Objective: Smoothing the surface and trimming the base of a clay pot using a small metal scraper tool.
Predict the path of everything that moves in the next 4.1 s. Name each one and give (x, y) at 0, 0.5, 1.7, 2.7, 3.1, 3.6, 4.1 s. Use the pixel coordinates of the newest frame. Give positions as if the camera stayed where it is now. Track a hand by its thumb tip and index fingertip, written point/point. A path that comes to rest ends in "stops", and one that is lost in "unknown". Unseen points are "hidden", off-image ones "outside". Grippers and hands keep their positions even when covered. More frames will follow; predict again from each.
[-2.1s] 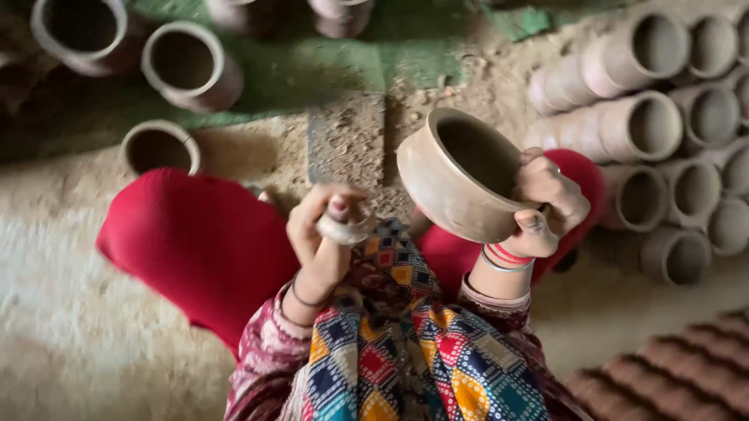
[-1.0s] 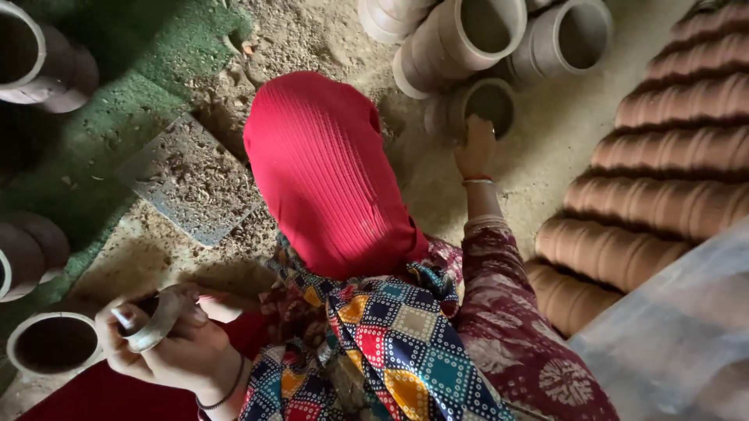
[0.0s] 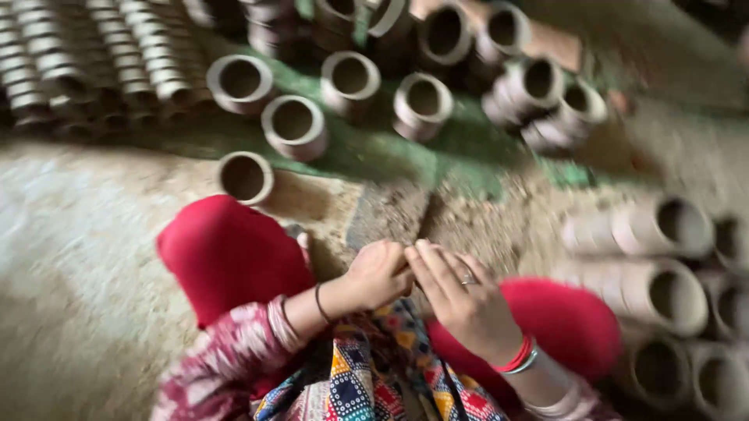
small metal ring scraper: (403, 228) (437, 226) (458, 222) (484, 237) (487, 240) (427, 250) (491, 241)
clay pot: (294, 125) (294, 125) (289, 141) (428, 216) (432, 233) (404, 274) (430, 238)
left hand: (418, 267)/(411, 261) (427, 239)/(439, 240) (332, 123)/(328, 129) (391, 220)/(402, 171) (396, 222)/(434, 190) (416, 252)/(435, 175) (413, 222)/(417, 164)
right hand: (423, 288)/(417, 249) (425, 250)/(436, 203) (474, 215)/(446, 208) (486, 242)/(494, 209) (483, 247)/(489, 217) (416, 255)/(421, 227) (462, 245)/(483, 220)

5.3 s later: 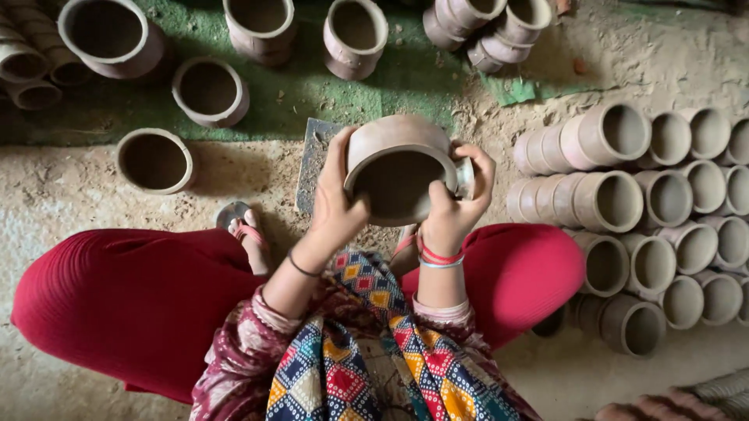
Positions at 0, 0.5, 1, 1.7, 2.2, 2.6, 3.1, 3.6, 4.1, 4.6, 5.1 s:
small metal ring scraper: (463, 178) (405, 185) (410, 190) (417, 199) (409, 216) (397, 205) (402, 202) (408, 198) (479, 188) (466, 173) (454, 158)
clay pot: (399, 171) (373, 213) (396, 179) (385, 172) (377, 157) (378, 162) (387, 161) (385, 164) (392, 174) (394, 161) (401, 194)
left hand: (357, 188)/(351, 124) (348, 198)/(375, 148) (384, 164)/(373, 140) (389, 191)/(363, 204) (349, 158)/(339, 185) (334, 151)/(336, 180) (329, 149)/(339, 173) (378, 181)/(352, 198) (366, 169)/(350, 198) (331, 141)/(359, 134) (402, 205)/(394, 193)
right hand: (439, 180)/(462, 151) (407, 182)/(399, 161) (395, 168)/(387, 134) (390, 212)/(428, 163) (383, 228)/(421, 184) (370, 222)/(405, 178) (446, 168)/(434, 142) (383, 218)/(429, 163) (471, 209)/(472, 156) (454, 164)/(429, 131) (464, 171)/(462, 126)

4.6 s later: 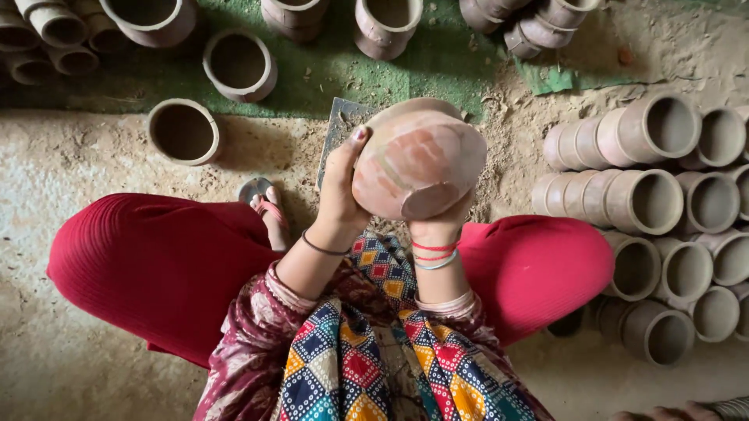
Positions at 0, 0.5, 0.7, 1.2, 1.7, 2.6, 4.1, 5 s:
small metal ring scraper: (493, 177) (481, 161) (508, 170) (457, 202) (442, 197) (434, 195) (384, 179) (468, 152)
clay pot: (418, 160) (424, 193) (419, 180) (418, 173) (407, 159) (390, 143) (381, 131) (378, 128)
left hand: (357, 136)/(385, 131) (424, 205)/(416, 192) (434, 194)/(414, 187) (415, 189)/(385, 201) (398, 170)/(377, 184) (321, 116)/(341, 118) (305, 113)/(325, 101) (326, 122)/(367, 107)
right hand: (479, 166)/(455, 132) (491, 175)/(491, 129) (487, 194)/(503, 140) (425, 215)/(470, 168) (410, 215)/(459, 170) (408, 207)/(453, 176) (355, 203)/(405, 155) (502, 173)/(476, 128)

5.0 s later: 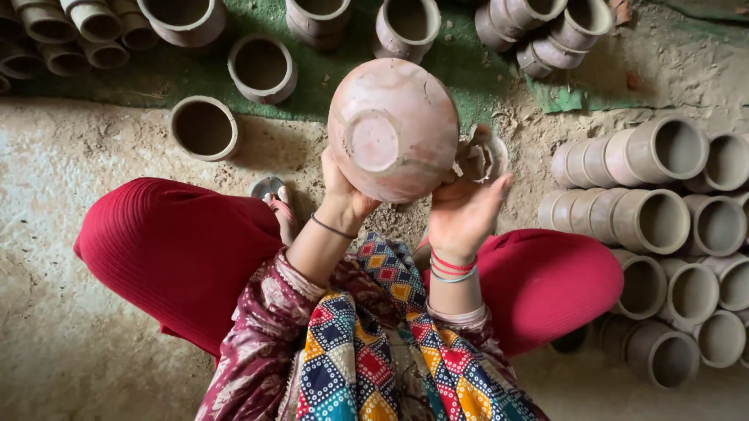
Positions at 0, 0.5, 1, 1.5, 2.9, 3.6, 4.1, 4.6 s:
small metal ring scraper: (481, 157) (528, 163) (542, 188) (500, 189) (392, 225) (291, 116) (312, 116) (345, 135)
clay pot: (392, 130) (429, 207) (449, 190) (431, 196) (395, 270) (600, 280) (570, 264) (577, 255)
left hand: (342, 121)/(382, 109) (394, 187)/(372, 189) (440, 213)/(432, 189) (444, 201)/(421, 203) (370, 222)/(372, 214) (285, 123)/(303, 114) (313, 130)/(320, 123) (340, 140)/(334, 135)
right hand: (515, 178)/(490, 134) (558, 185)/(524, 134) (566, 225)/(559, 159) (544, 217)/(535, 153) (434, 247)/(431, 210) (590, 298)/(606, 296) (537, 264)/(558, 261) (548, 254)/(574, 250)

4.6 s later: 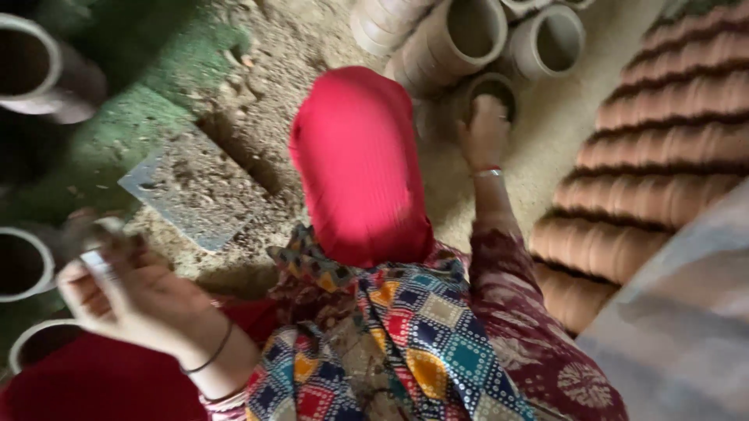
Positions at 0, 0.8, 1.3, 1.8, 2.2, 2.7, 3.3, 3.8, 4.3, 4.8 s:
small metal ring scraper: (96, 242) (244, 187) (225, 169) (231, 163) (226, 155) (213, 176) (240, 188) (226, 191) (193, 172) (201, 159)
clay pot: (20, 263) (20, 263) (20, 263) (20, 263) (20, 263) (20, 263) (20, 263) (20, 263) (20, 263) (2, 206)
left hand: (94, 254)/(85, 253) (237, 215)/(240, 207) (209, 165)/(217, 160) (224, 173)/(218, 154) (218, 180)/(203, 169) (209, 179)/(220, 172) (208, 195)/(194, 183) (211, 181)/(209, 175) (116, 166)/(90, 154) (121, 174)/(120, 173)
right hand: (461, 122)/(478, 101) (255, 184)/(244, 173) (224, 182)/(236, 179) (230, 185)/(221, 140) (236, 152)/(223, 133) (224, 189)/(184, 186) (253, 159)/(241, 170) (241, 210)/(200, 189) (196, 184)/(175, 141) (201, 167)/(191, 139)

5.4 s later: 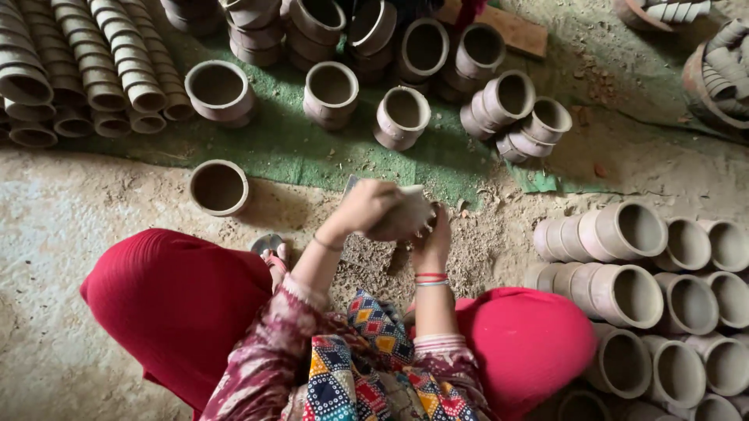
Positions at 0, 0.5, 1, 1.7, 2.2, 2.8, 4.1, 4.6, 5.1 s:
small metal ring scraper: hidden hidden (476, 229) (459, 247) (415, 264) (488, 246) (476, 251) (472, 248) (462, 250)
clay pot: (396, 212) (415, 248) (418, 253) (424, 264) (416, 310) (437, 245) (468, 245) (473, 247) (467, 251)
left hand: (395, 194)/(396, 195) (379, 220)/(375, 195) (383, 227)/(394, 193) (378, 239)/(413, 206) (393, 267)/(414, 202) (400, 233)/(396, 177) (383, 244)/(412, 208) (383, 244)/(410, 206) (386, 241)/(423, 213)
right hand: (441, 208)/(428, 205) (460, 231)/(445, 210) (496, 246)/(481, 209) (458, 251)/(464, 229) (398, 272)/(406, 254) (453, 241)/(485, 224) (471, 261)/(468, 231) (469, 260)/(462, 225) (456, 255)/(457, 230)

